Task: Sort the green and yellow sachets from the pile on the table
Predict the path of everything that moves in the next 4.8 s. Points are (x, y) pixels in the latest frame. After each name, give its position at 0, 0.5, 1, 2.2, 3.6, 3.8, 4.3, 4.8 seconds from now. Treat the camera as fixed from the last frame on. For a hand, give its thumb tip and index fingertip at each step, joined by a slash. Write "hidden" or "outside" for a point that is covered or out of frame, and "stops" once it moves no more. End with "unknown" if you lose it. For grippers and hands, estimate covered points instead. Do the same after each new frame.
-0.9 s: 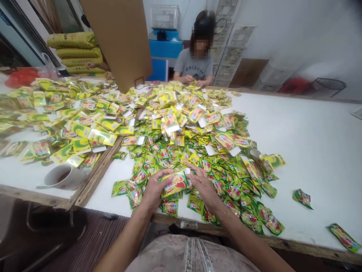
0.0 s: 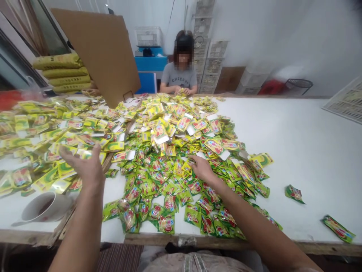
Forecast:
bunch of green and yellow sachets: hidden (192, 172) (180, 192) (184, 190) (188, 185) (183, 193) (187, 187) (194, 187)
left hand: (104, 144)/(69, 144) (168, 176)/(165, 174) (187, 198)/(183, 196) (181, 183)/(181, 193) (179, 181)/(176, 189) (178, 179)/(180, 191) (189, 186)/(183, 183) (167, 149)/(159, 145)
right hand: (189, 164)/(186, 157) (192, 171)/(191, 168) (183, 189)/(182, 193) (183, 185)/(195, 190) (191, 180)/(187, 175) (183, 189)/(182, 188) (184, 189)/(185, 191) (191, 188)/(189, 185)

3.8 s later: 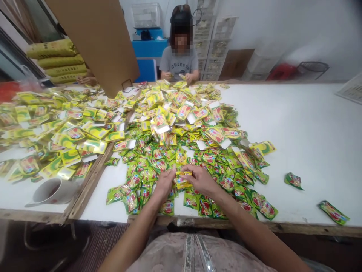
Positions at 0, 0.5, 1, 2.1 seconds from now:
small yellow carton: (170, 139) (170, 139) (169, 139) (183, 176)
bunch of green and yellow sachets: (182, 180) (186, 174) (193, 174) (193, 163)
left hand: (178, 167)/(180, 178) (188, 173)/(183, 170) (167, 138)/(159, 135) (180, 173)/(179, 168)
right hand: (183, 176)/(181, 175) (184, 176)/(185, 178) (190, 175)/(188, 173) (194, 164)/(194, 166)

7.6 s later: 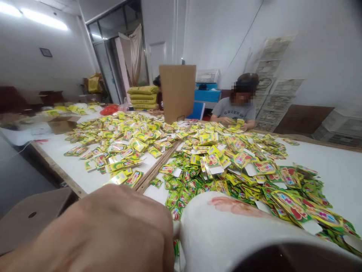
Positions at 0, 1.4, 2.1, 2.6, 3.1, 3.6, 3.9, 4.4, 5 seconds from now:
white mug: hidden (114, 179) (114, 186) (115, 192) stops
bunch of green and yellow sachets: hidden hidden hidden hidden (267, 222) (261, 231) (262, 238) (281, 243) outside

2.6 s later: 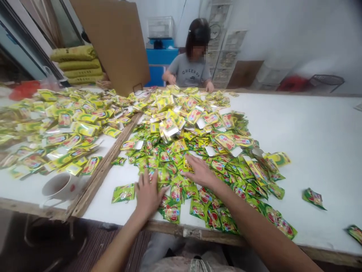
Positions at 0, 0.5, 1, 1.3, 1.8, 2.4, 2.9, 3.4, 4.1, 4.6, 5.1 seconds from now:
small yellow carton: hidden hidden hidden hidden hidden (185, 139) (183, 144) (186, 156) (192, 184) (190, 188) (193, 192)
bunch of green and yellow sachets: hidden (210, 158) (204, 167) (205, 170) (217, 168) (226, 182) (230, 182) (230, 182) (214, 167) (204, 169) (205, 177)
left hand: (163, 184)/(156, 170) (179, 171)/(177, 167) (197, 161)/(190, 165) (201, 172)/(191, 171) (185, 145)/(178, 128) (181, 144)/(179, 134) (187, 151)/(189, 139) unknown
right hand: (187, 171)/(186, 157) (208, 157)/(219, 165) (207, 164)/(204, 165) (205, 166)/(205, 170) (214, 169)/(216, 168) (224, 181)/(228, 184) (225, 181)/(226, 182) (227, 182)/(227, 182) (210, 167)/(214, 167) (204, 172)/(209, 173) (203, 178)/(201, 173)

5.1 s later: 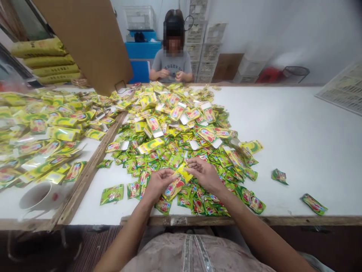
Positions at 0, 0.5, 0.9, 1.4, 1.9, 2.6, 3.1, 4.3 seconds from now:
small yellow carton: (176, 184) (173, 190) (171, 190) (92, 125) hidden hidden hidden hidden
small yellow carton: (150, 146) (150, 146) (150, 146) (150, 146) (152, 146) (157, 166) (172, 164) (174, 184)
bunch of green and yellow sachets: (186, 170) (182, 177) hidden hidden hidden hidden hidden hidden
bunch of green and yellow sachets: hidden hidden hidden (172, 143) (181, 149) (192, 163) (209, 164) (188, 160)
left hand: (178, 177)/(176, 175) (176, 178)/(175, 178) (177, 176)/(176, 175) (115, 136)/(100, 128) (147, 151)/(149, 141) (145, 164)/(162, 152) (172, 168)/(170, 167) (178, 177)/(177, 172)
right hand: (183, 170)/(183, 166) (182, 178)/(184, 175) (175, 184)/(177, 171) (176, 148)/(171, 143) (181, 150)/(181, 150) (191, 162)/(192, 161) (204, 162)/(204, 159) (189, 163)/(187, 164)

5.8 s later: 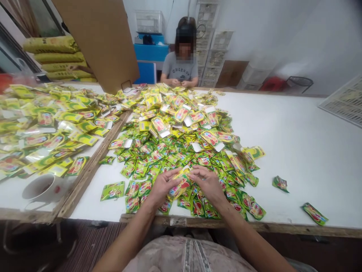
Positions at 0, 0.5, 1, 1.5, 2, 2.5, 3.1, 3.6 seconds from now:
small yellow carton: (179, 184) (179, 183) (175, 185) (165, 184) hidden hidden hidden hidden
small yellow carton: hidden hidden hidden hidden hidden hidden (174, 161) (176, 175)
bunch of green and yellow sachets: hidden hidden hidden hidden hidden (196, 145) (196, 159) (189, 162)
left hand: (183, 180)/(183, 169) (181, 177)/(180, 168) (180, 177)/(181, 170) (168, 176)/(166, 176) (161, 149)/(158, 147) (186, 153)/(184, 154) (175, 161)/(171, 164) (176, 173)/(173, 170)
right hand: (189, 174)/(189, 175) (186, 175)/(187, 172) (182, 181)/(182, 175) (180, 183)/(178, 166) (213, 153)/(203, 142) (198, 150)/(196, 147) (196, 157)/(198, 156) (183, 164)/(186, 165)

